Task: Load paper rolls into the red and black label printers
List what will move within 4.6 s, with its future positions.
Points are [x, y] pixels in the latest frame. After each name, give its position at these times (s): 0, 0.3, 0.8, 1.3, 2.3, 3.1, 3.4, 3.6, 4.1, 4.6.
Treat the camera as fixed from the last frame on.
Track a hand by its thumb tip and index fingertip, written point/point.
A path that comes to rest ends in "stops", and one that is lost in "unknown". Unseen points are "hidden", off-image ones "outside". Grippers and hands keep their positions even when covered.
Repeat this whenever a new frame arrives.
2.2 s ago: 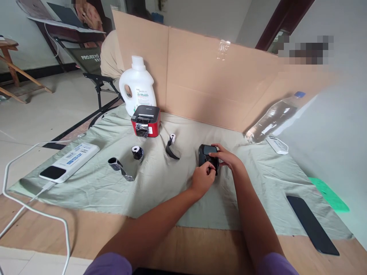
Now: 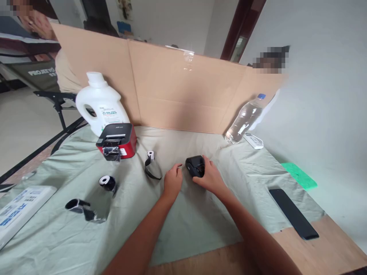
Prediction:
black label printer: [196, 166] [234, 157] [245, 150] [246, 153] stops
red label printer with black lid: [117, 142] [117, 142] [117, 142] [117, 139] [183, 143] [193, 162] stops
left hand: [178, 168]/[183, 164] [180, 170]/[184, 164] [184, 170]/[187, 166] [96, 131]/[96, 131] [171, 155]/[167, 143] [182, 176]/[179, 161] [177, 173]/[181, 163] [177, 172]/[181, 165] [181, 179]/[186, 168] [183, 183]/[189, 171]
right hand: [194, 177]/[202, 155] [231, 163]/[241, 151] [238, 154]/[255, 145] [132, 152]/[138, 142] [185, 158]/[197, 136] [195, 177]/[206, 156] [195, 178]/[208, 157] [195, 177]/[207, 156] [209, 152]/[208, 141] [192, 158]/[188, 157]

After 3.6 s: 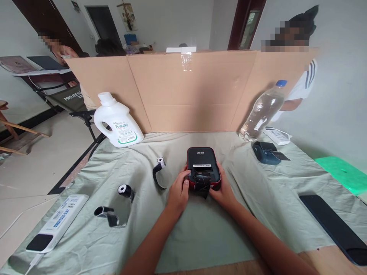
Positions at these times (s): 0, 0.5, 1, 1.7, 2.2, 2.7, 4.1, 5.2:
black paper roll with white core: [160, 164] [160, 164] [160, 164] [160, 164] [160, 164] [160, 164] [160, 164] [175, 160]
black paper roll with crinkled end: hidden [201, 169] [199, 168] [172, 169] [166, 160] [164, 160] [136, 170] [137, 169]
left hand: [186, 180]/[190, 172] [190, 188]/[195, 176] [192, 192]/[198, 180] [172, 170]/[177, 158] [167, 164]/[168, 154] [166, 165]/[168, 158] [154, 177]/[161, 192] [190, 198]/[186, 201]
right hand: [205, 184]/[217, 162] [218, 158]/[217, 145] [202, 164]/[197, 163] [179, 162]/[175, 150] [169, 164]/[164, 154] [169, 164]/[165, 154] [136, 169]/[136, 164] [178, 165]/[180, 155]

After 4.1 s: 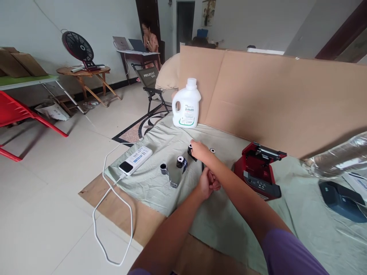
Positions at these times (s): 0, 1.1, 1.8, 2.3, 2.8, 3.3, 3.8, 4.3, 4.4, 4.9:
red label printer with black lid: [257, 173] [257, 173] [257, 173] [257, 173] [257, 173] [257, 173] [265, 174] [266, 178] [263, 179] [262, 179]
black paper roll with white core: [212, 152] [252, 157] [264, 155] [271, 159] [265, 177] [256, 173] [263, 179] [266, 182] [267, 186] hidden
left hand: [211, 163]/[214, 178] [254, 197]/[248, 198] [265, 164]/[257, 142] [275, 167]/[265, 144] [288, 203]/[278, 202] [271, 193]/[270, 210] [273, 195]/[270, 212] [280, 198]/[277, 216] [281, 198]/[278, 216] [291, 213]/[277, 228]
right hand: [191, 150]/[190, 146] [255, 163]/[258, 155] [271, 161]/[274, 156] [284, 161]/[283, 157] [269, 173]/[261, 167] [259, 172]/[255, 168] [283, 154]/[278, 155] [288, 161]/[278, 156] [285, 166]/[278, 159] [276, 179]/[270, 164]

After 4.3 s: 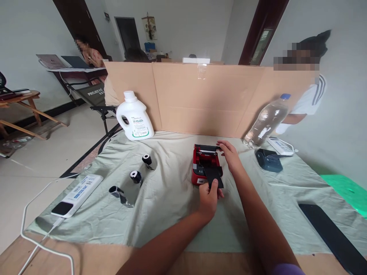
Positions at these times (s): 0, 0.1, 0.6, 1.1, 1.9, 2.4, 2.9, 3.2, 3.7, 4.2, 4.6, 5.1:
red label printer with black lid: [206, 164] [206, 166] [207, 165] [207, 165] [206, 166] [190, 154] [147, 139] [146, 138] [146, 138] [144, 141] stops
left hand: [217, 177]/[221, 193] [217, 177]/[221, 193] [221, 187]/[217, 204] [197, 161]/[195, 156] [198, 163]/[197, 157] [181, 148]/[184, 142] [140, 131]/[141, 128] [138, 133]/[138, 130] [137, 134]/[137, 131] [134, 138]/[136, 135] [142, 153]/[137, 151] [147, 164]/[147, 160]
right hand: [220, 144]/[217, 142] [221, 149]/[219, 144] [218, 161]/[215, 150] [219, 162]/[216, 152] [222, 166]/[218, 159] [198, 169]/[206, 149] [150, 143]/[156, 129] [149, 143]/[155, 128] [147, 144]/[154, 127] [147, 147]/[152, 135] [163, 149]/[163, 144] [221, 188]/[212, 182]

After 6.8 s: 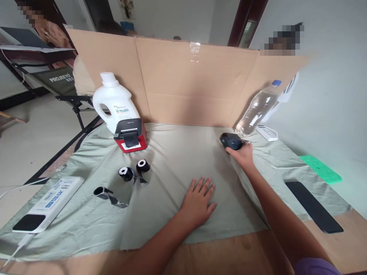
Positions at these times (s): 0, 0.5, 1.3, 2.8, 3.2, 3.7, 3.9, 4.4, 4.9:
black label printer: [230, 150] [195, 154] [197, 153] [196, 162] stops
left hand: [217, 203]/[215, 186] [216, 204]/[215, 189] [206, 193]/[206, 197] [183, 175]/[188, 159] [184, 174]/[188, 159] [192, 170]/[186, 158] stops

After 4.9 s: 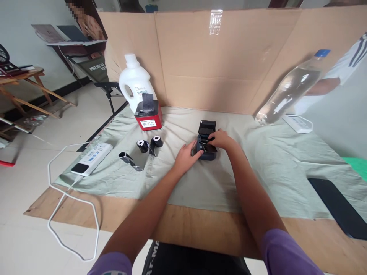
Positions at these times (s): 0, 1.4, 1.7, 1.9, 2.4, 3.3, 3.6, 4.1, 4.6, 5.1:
black label printer: [206, 147] [208, 145] [207, 132] [207, 149] [207, 149] [207, 149] [207, 149] [205, 146] stops
black paper roll with crinkled end: [157, 141] [156, 139] [161, 127] [187, 130] [195, 139] [192, 146] [199, 142] [207, 139] [206, 143] [206, 153]
thin black paper roll with white core: [207, 141] hidden hidden [169, 133] stops
left hand: [201, 151]/[197, 140] [203, 152]/[196, 140] [199, 151]/[198, 146] [195, 147]/[195, 143] [189, 147]/[190, 139] [193, 150]/[188, 144] [192, 147]/[195, 147] [206, 160]/[199, 144] [205, 160]/[200, 144] [207, 166]/[211, 166]
right hand: [208, 144]/[207, 140] [155, 137]/[156, 138] [167, 128]/[156, 120] [194, 134]/[183, 129] [201, 142]/[193, 137] [195, 145]/[193, 141] [204, 144]/[197, 138] [213, 140]/[205, 133] [210, 141]/[203, 138] [211, 129]/[209, 127]

